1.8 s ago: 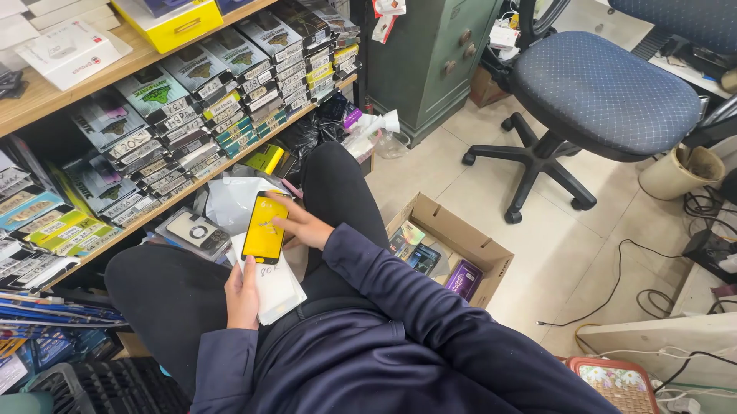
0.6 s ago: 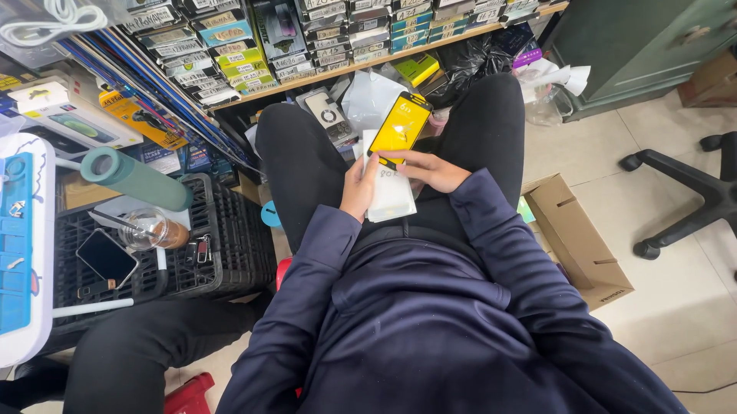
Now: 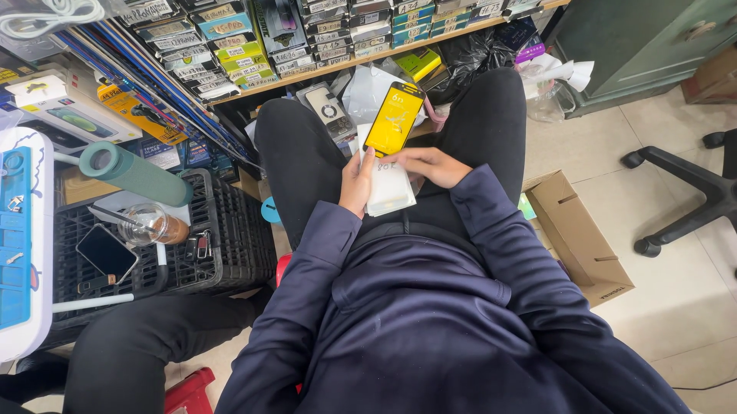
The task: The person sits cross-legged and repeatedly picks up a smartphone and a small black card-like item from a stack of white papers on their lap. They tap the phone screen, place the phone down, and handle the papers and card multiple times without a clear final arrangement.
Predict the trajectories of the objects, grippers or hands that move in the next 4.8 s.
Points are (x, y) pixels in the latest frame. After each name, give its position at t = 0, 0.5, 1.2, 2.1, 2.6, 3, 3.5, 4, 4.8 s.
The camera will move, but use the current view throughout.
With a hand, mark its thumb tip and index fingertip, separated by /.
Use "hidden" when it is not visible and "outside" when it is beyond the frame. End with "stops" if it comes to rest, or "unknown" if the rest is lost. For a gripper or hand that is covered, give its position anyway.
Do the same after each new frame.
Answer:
yellow screen protector with black border: (394, 121) (403, 126) (411, 130) (409, 130) (403, 128) (403, 128) (399, 125) (400, 124) (411, 134)
left hand: (377, 148)/(376, 142) (383, 152)/(384, 144) (391, 155)/(392, 146) (389, 155)/(390, 146) (385, 152)/(385, 146) (387, 152)/(386, 145) (383, 150)/(381, 143) (382, 150)/(383, 143) (394, 154)/(393, 146)
right hand: (397, 158)/(383, 158) (394, 160)/(380, 148) (398, 150)/(390, 135) (396, 154)/(387, 138) (399, 148)/(389, 134) (422, 127)/(423, 100) (421, 127)/(422, 100) (419, 128)/(415, 107) (415, 135)/(414, 111)

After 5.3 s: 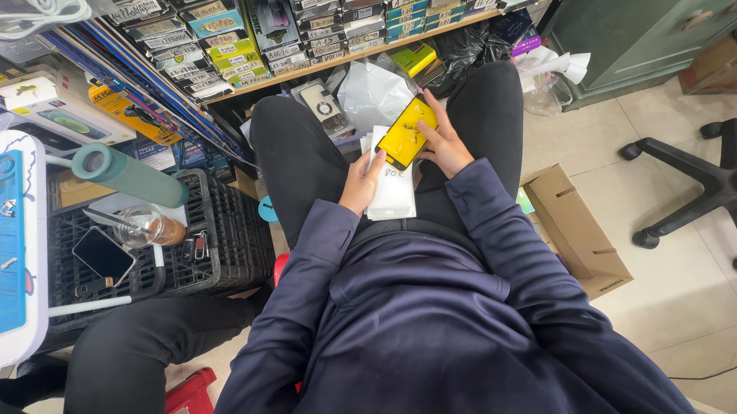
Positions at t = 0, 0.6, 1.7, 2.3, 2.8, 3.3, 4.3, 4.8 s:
yellow screen protector with black border: (409, 132) (407, 131) (399, 123) (392, 118) (401, 126) stops
left hand: (393, 152)/(392, 143) (390, 152)/(390, 142) (382, 149)/(382, 142) (376, 145)/(375, 138) (385, 149)/(385, 142) stops
right hand: (417, 123)/(421, 93) (413, 127)/(420, 94) (407, 133)/(403, 107) (406, 133)/(402, 108) (420, 120)/(425, 92) (415, 125)/(415, 97) (395, 147)/(384, 133) (394, 148)/(383, 138)

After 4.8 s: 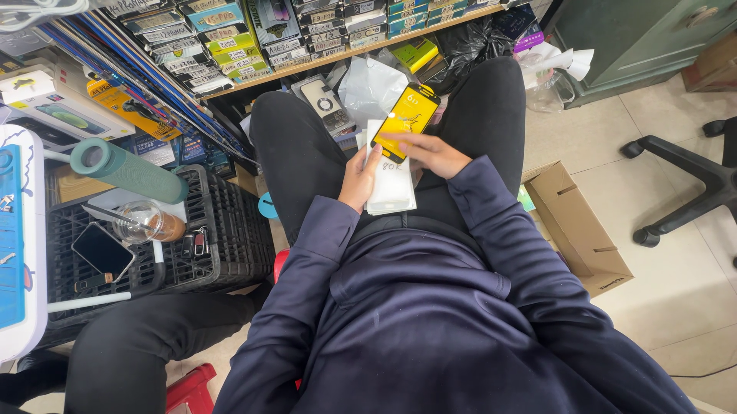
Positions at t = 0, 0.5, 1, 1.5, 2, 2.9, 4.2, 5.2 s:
right hand: (395, 144)/(384, 134) (393, 148)/(379, 139) (392, 152)/(377, 142) (393, 146)/(382, 130) (420, 117)/(427, 86) (400, 137)/(391, 119) (420, 117)/(427, 85) (422, 117)/(426, 88)

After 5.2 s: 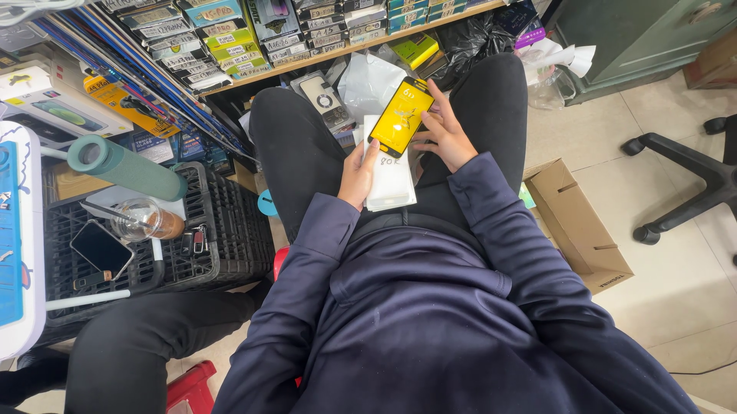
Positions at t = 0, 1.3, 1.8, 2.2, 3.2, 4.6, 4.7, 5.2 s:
yellow screen protector with black border: (401, 116) (409, 123) (407, 124) (405, 121) (441, 93) (394, 128) hidden hidden
white paper sleeve with handwriting: (389, 174) (393, 178) (391, 180) (390, 178) (392, 174) (388, 174) (387, 174) (457, 123)
left hand: (384, 141)/(383, 134) (393, 146)/(392, 137) (391, 145)/(391, 137) (389, 146)/(389, 136) (395, 149)/(398, 152) (388, 143)/(393, 150) (386, 143)/(392, 151) (379, 147)/(396, 158)
right hand: (423, 114)/(427, 84) (417, 117)/(420, 87) (412, 123)/(413, 94) (413, 120)/(416, 92) (453, 94)/(446, 90) (404, 133)/(400, 124) (395, 142)/(394, 132) (489, 96)/(490, 82)

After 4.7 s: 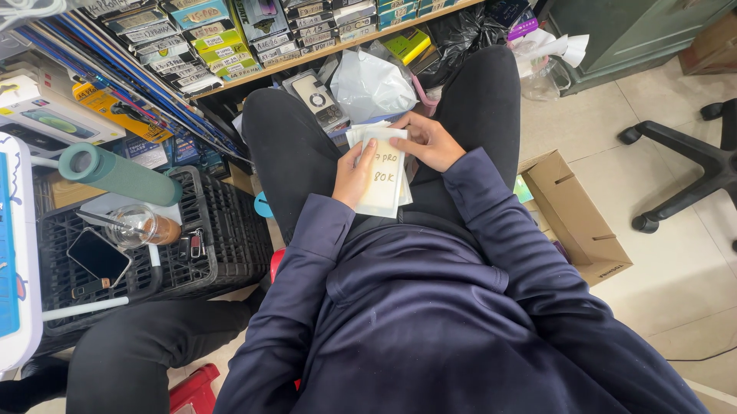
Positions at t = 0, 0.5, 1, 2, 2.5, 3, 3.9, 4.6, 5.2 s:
white paper sleeve with handwriting: (382, 171) (451, 118) (564, 222) hidden hidden hidden hidden hidden hidden
left hand: (380, 140)/(386, 148) (374, 145)/(391, 155) (394, 160)/(392, 151) (381, 154)/(391, 143) (386, 143)/(382, 126) (380, 139)/(386, 141) (387, 145)/(384, 144) (390, 146)/(387, 146) (392, 148)/(388, 148)
right hand: (389, 139)/(387, 130) (482, 89)/(483, 75) (599, 216)/(606, 215) (565, 108)/(563, 98) (402, 125)/(396, 111) (411, 107)/(403, 109) (400, 102)/(390, 102) (391, 117)/(387, 124) (404, 100)/(401, 103)

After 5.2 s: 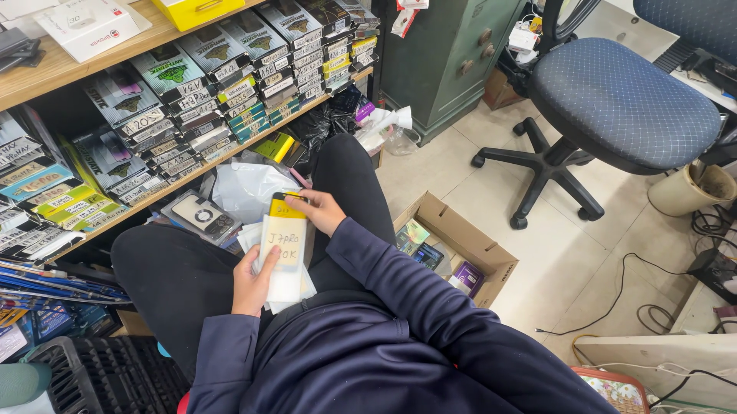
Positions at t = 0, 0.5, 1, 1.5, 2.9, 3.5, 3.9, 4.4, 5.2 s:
yellow screen protector with black border: (287, 209) (285, 195) (293, 194) (291, 207) (290, 210) (280, 208) (280, 209) stops
left hand: (285, 248)/(283, 248) (276, 244)/(279, 248) (271, 242)/(270, 240) (282, 239)/(283, 236) (277, 238)/(281, 236) (271, 237)/(275, 233) (272, 237)/(276, 235) (265, 235)/(267, 230) (267, 235)/(269, 230)
right hand: (283, 203)/(282, 206) (281, 195)/(283, 199) (297, 183)/(298, 192) (290, 198)/(299, 173) (289, 211)/(284, 189) (278, 229)/(267, 206) (294, 200)/(293, 171) (284, 215)/(274, 197) (292, 203)/(288, 174)

